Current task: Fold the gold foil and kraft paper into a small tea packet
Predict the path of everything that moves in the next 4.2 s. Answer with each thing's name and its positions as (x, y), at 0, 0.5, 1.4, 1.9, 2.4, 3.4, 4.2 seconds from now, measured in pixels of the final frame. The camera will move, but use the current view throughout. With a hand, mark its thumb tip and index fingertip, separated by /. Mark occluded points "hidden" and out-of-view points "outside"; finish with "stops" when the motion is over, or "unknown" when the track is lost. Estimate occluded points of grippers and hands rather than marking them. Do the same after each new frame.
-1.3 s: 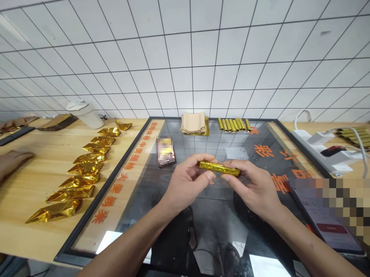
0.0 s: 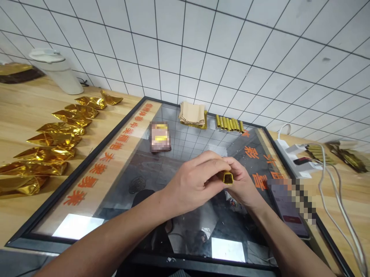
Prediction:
folded gold foil tube: (227, 177) (222, 174) (224, 175) (225, 183) (217, 178) (226, 171) (223, 164)
left hand: (227, 178)/(234, 178) (227, 177)/(233, 172) (227, 181)/(236, 173) (225, 181)/(233, 182) (228, 181)/(229, 176) (219, 174)/(222, 175) (212, 165)/(214, 166)
right hand: (222, 183)/(217, 167) (218, 182)/(215, 171) (221, 181)/(215, 175) (219, 180)/(215, 172) (221, 178)/(215, 174) (231, 162)/(217, 170) (222, 167)/(215, 167)

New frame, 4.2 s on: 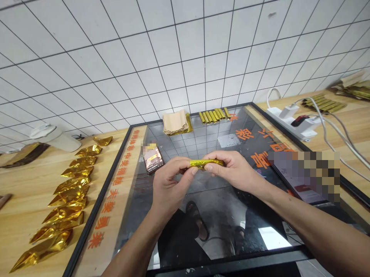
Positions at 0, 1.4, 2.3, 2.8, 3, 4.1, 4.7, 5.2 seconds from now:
folded gold foil tube: (205, 163) (215, 182) (199, 162) (201, 159) (200, 158) (199, 160) (200, 162) (202, 162)
left hand: (194, 168)/(196, 169) (207, 181)/(212, 182) (195, 163)/(190, 157) (197, 162)/(190, 157) (194, 160)/(190, 158) (195, 167)/(199, 160) (199, 167)/(199, 159) (200, 169)/(200, 159)
right hand: (203, 166)/(202, 167) (201, 182)/(193, 175) (202, 171)/(196, 158) (204, 165)/(200, 158) (204, 164)/(201, 153) (206, 160)/(202, 156) (203, 167)/(201, 159) (204, 167)/(202, 160)

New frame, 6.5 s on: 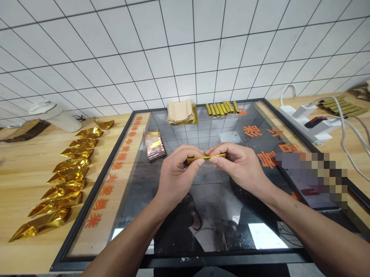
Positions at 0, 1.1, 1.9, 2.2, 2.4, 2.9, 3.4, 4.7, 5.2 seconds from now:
left hand: (202, 159)/(204, 162) (204, 160)/(207, 164) (201, 159)/(200, 161) (201, 157)/(199, 157) (200, 156)/(197, 162) (205, 159)/(204, 167) (206, 163)/(206, 167) (207, 161)/(206, 170) (211, 164)/(210, 173)
right hand: (209, 157)/(210, 158) (209, 160)/(210, 163) (212, 155)/(214, 160) (214, 152)/(218, 155) (217, 150)/(219, 154) (209, 159)/(211, 159) (207, 161)/(211, 165) (212, 152)/(216, 160) (210, 157)/(215, 162)

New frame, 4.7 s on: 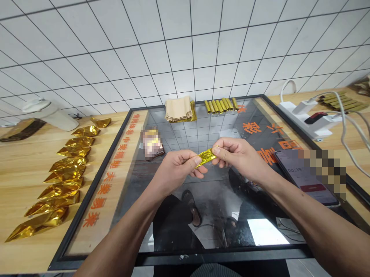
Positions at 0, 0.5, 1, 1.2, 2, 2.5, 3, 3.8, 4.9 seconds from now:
folded gold foil tube: (206, 157) (207, 160) (207, 159) (206, 159) (204, 151) (204, 152) (203, 150) (208, 155) (189, 147)
left hand: (205, 159)/(205, 168) (209, 162)/(208, 170) (212, 166)/(206, 170) (210, 164)/(204, 170) (204, 156)/(199, 149) (203, 159)/(201, 151) (202, 156)/(200, 147) (204, 161)/(211, 155) (191, 146)/(198, 148)
right hand: (210, 149)/(214, 157) (208, 154)/(213, 160) (211, 151)/(214, 158) (211, 151)/(214, 158) (209, 156)/(207, 145) (208, 155)/(207, 146) (211, 152)/(210, 144) (206, 162)/(203, 153) (203, 159)/(203, 145)

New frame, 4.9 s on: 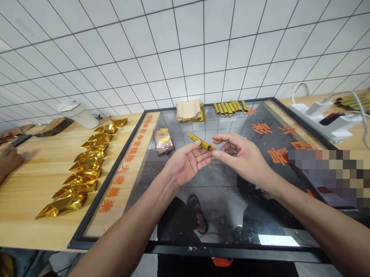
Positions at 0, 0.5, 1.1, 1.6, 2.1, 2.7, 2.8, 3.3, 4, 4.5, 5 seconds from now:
folded gold foil tube: (199, 142) (205, 148) (211, 139) (252, 116) (249, 118) (256, 120) (256, 120) (256, 117) (254, 112) (223, 131) (212, 150)
left hand: (201, 141)/(208, 143) (212, 148)/(211, 149) (217, 148)/(212, 150) (221, 151)/(214, 152) (218, 156)/(217, 155) (223, 159)/(220, 157) (222, 159)/(220, 157) (223, 159)/(221, 159) (226, 156)/(219, 157) (224, 149)/(217, 140) (220, 151)/(215, 146)
right hand: (213, 153)/(213, 141) (212, 159)/(208, 153) (215, 144)/(218, 140) (258, 108)/(261, 108) (257, 121)/(249, 118) (268, 118)/(268, 110) (262, 124)/(263, 113) (259, 123)/(256, 115) (252, 115)/(256, 112) (227, 140)/(223, 129) (215, 163)/(213, 156)

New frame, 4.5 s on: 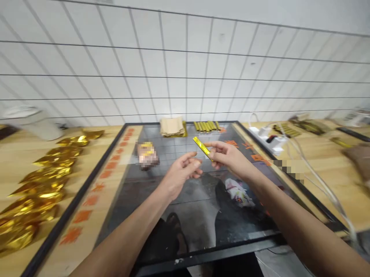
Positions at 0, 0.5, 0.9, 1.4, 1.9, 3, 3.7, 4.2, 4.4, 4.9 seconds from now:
folded gold foil tube: (202, 147) (194, 163) (194, 162) (200, 161) (202, 161) (202, 161) (200, 168) (200, 170) (201, 169) (226, 131)
left hand: (204, 161)/(198, 154) (201, 163)/(196, 159) (201, 166)/(200, 162) (198, 165)/(197, 160) (197, 166)/(201, 159) (200, 164)/(200, 160) (198, 170)/(199, 166) (200, 172)/(203, 169) (198, 170)/(199, 160) (197, 168)/(198, 164)
right hand: (206, 155)/(203, 145) (197, 174)/(195, 168) (197, 172)/(197, 172) (201, 166)/(199, 161) (202, 166)/(200, 158) (201, 166)/(200, 156) (204, 173)/(204, 170) (206, 175)/(207, 172) (209, 174)/(210, 171) (228, 135)/(230, 133)

